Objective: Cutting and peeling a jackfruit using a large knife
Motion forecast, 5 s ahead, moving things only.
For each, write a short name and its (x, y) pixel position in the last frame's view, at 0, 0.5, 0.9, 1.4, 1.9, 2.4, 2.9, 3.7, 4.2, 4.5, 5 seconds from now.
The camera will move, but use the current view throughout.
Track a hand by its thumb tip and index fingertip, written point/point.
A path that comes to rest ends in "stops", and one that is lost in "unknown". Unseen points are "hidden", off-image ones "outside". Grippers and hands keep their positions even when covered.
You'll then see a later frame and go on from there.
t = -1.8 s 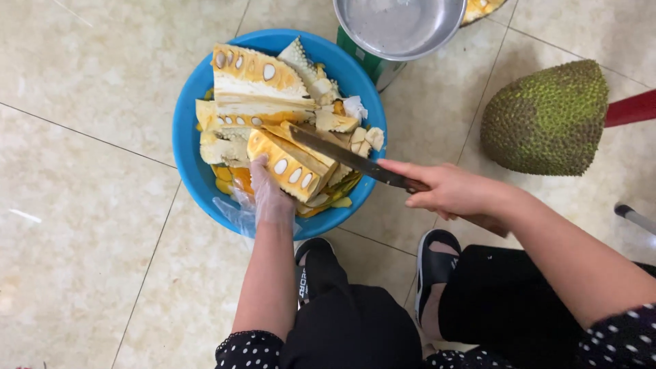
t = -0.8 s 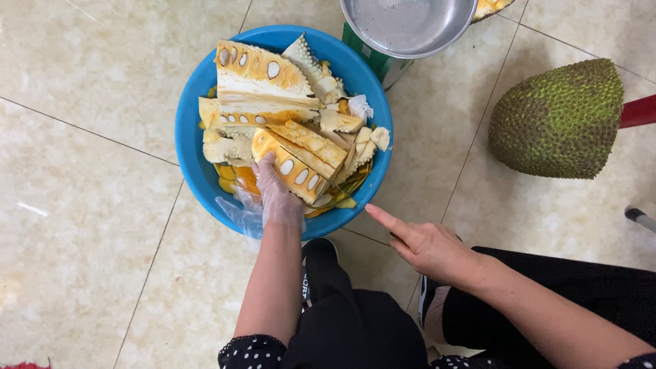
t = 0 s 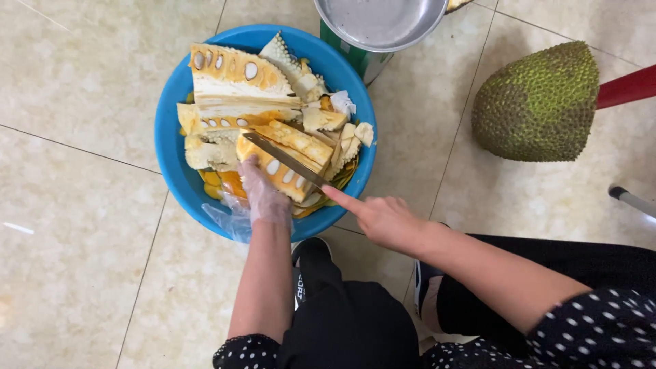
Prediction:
large knife with wooden handle: (320, 182) (336, 180) (333, 172) (353, 176) (353, 177) (348, 167) (325, 150) (412, 201) (378, 182) (359, 185) (348, 197)
jackfruit wedge: (286, 160) (290, 155) (287, 154) (292, 154) (290, 153) (289, 150) (290, 147) (300, 154) (268, 139) (277, 149) (279, 165)
left hand: (259, 153)/(254, 152) (264, 149)/(260, 149) (258, 145)/(257, 151) (263, 146)/(256, 149) (265, 134)/(253, 140) (267, 134)/(254, 141) (270, 135)/(259, 140) (265, 133)/(256, 141) (296, 178)/(234, 162) (251, 149)/(233, 157) (271, 153)/(238, 157)
right hand: (362, 215)/(325, 188) (382, 209)/(342, 187) (380, 200)/(334, 177) (402, 204)/(358, 182) (401, 208)/(359, 184) (398, 189)/(352, 169) (374, 169)/(328, 153) (416, 224)/(404, 187) (378, 211)/(369, 160) (366, 215)/(357, 169) (357, 227)/(341, 185)

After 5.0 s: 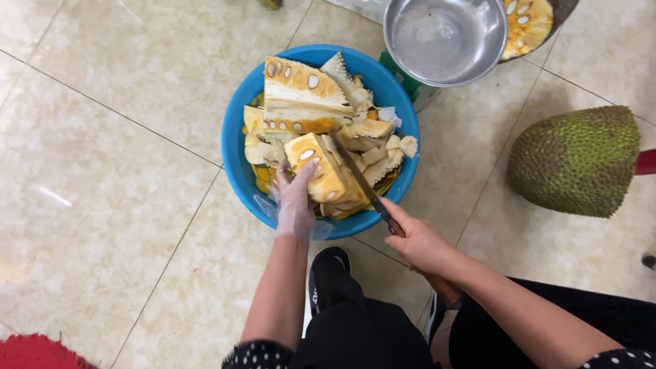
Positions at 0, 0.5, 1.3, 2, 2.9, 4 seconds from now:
large knife with wooden handle: (381, 210) (381, 194) (363, 190) (363, 179) (393, 175) (366, 191)
jackfruit wedge: (322, 170) (322, 170) (331, 162) stops
left hand: (319, 158)/(286, 157) (312, 159)/(275, 151) (318, 155)/(292, 146) (323, 149)/(297, 143) stops
right hand: (385, 239)/(376, 198) (387, 232)/(379, 182) (394, 231)/(367, 196) (399, 216)/(367, 188) (410, 212)/(394, 172) (402, 226)/(376, 197)

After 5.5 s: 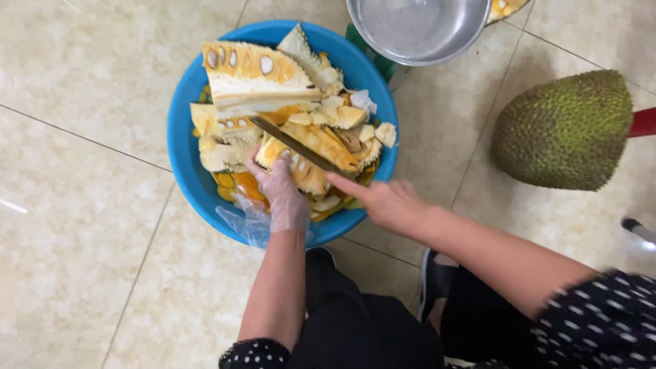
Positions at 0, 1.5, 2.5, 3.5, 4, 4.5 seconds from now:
large knife with wooden handle: (328, 167) (366, 176) (390, 179) (389, 175) (345, 147) (327, 150)
jackfruit wedge: (306, 157) (298, 162) (304, 164) (256, 177) (272, 203) (295, 213)
left hand: (289, 153)/(261, 146) (289, 152)/(265, 142) (292, 142)/(257, 144) (222, 200)/(173, 178) (224, 228)/(202, 182) (254, 235)/(271, 198)
right hand: (367, 196)/(328, 174) (391, 213)/(370, 174) (407, 217)/(390, 172) (384, 208)/(391, 202) (351, 186)/(343, 181) (317, 173)/(317, 168)

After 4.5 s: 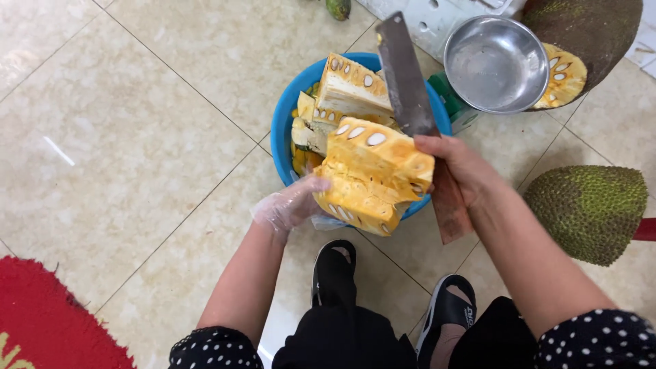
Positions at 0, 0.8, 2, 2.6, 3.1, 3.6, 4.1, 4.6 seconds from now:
large knife with wooden handle: (421, 128) (379, 223) (381, 212) (384, 218) (345, 184) (340, 174) (338, 159) (372, 182)
jackfruit wedge: (373, 174) (314, 160) (313, 147) (305, 145) (322, 155) (330, 160) (323, 158) (333, 162)
left hand: (335, 182)/(349, 166) (301, 167)/(323, 157) (309, 166)/(329, 155) (300, 193)/(320, 182) (294, 203)/(315, 191) (305, 167)/(328, 154) (303, 168)/(327, 156) (319, 174)/(332, 152)
right hand: (411, 140)/(405, 143) (405, 262)/(412, 245) (407, 244)/(424, 249) (412, 252)/(427, 255) (365, 215)/(393, 212) (370, 206)/(399, 196) (360, 198)/(384, 200) (388, 222)/(399, 229)

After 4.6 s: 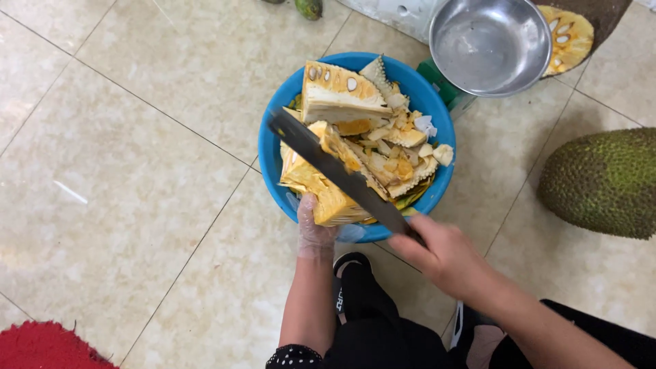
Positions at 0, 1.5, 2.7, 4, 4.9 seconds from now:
large knife with wooden handle: (369, 198) (377, 204) (427, 130) (491, 89) (382, 214)
jackfruit wedge: (326, 179) (315, 182) (383, 171) (422, 130) (298, 168)
left hand: (313, 196)/(323, 168) (301, 192)/(326, 175) (360, 197)/(335, 145) (304, 141)/(278, 121) (288, 152)/(314, 144)
right hand: (393, 240)/(407, 244) (388, 230)/(414, 243) (439, 179)/(408, 179) (456, 167)/(438, 137) (416, 248)/(428, 245)

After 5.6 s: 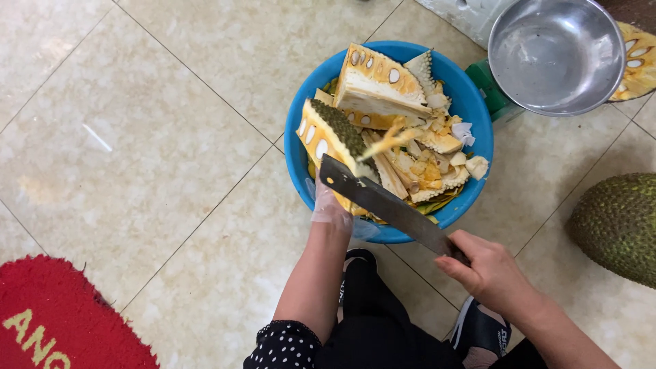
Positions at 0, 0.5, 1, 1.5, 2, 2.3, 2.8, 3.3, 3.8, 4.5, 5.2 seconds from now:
large knife with wooden handle: (410, 222) (406, 216) (409, 220) (424, 202) (431, 186) (397, 191) (392, 198) (395, 197) (389, 176) (418, 202) (421, 207)
jackfruit wedge: (336, 152) (345, 156) (339, 154) (390, 177) (387, 170) (361, 172) (360, 171) (363, 174) (365, 177) (361, 182) (368, 180)
left hand: (329, 139)/(356, 140) (343, 136)/(372, 141) (341, 142)/(371, 149) (368, 166)/(395, 174) (369, 172)/(354, 200) (357, 169)/(342, 143) (377, 183)/(348, 148) (377, 185)/(351, 155) (374, 186)/(348, 158) (367, 185)/(337, 158) (360, 177)/(339, 149)
right hand: (437, 259)/(456, 262) (422, 254)/(451, 258) (428, 261)/(452, 268) (430, 220)/(442, 261) (429, 189)/(427, 223) (402, 203)/(407, 231) (406, 247)/(396, 208) (429, 254)/(401, 213) (414, 218)/(391, 182) (423, 236)/(413, 195) (435, 258)/(427, 210)

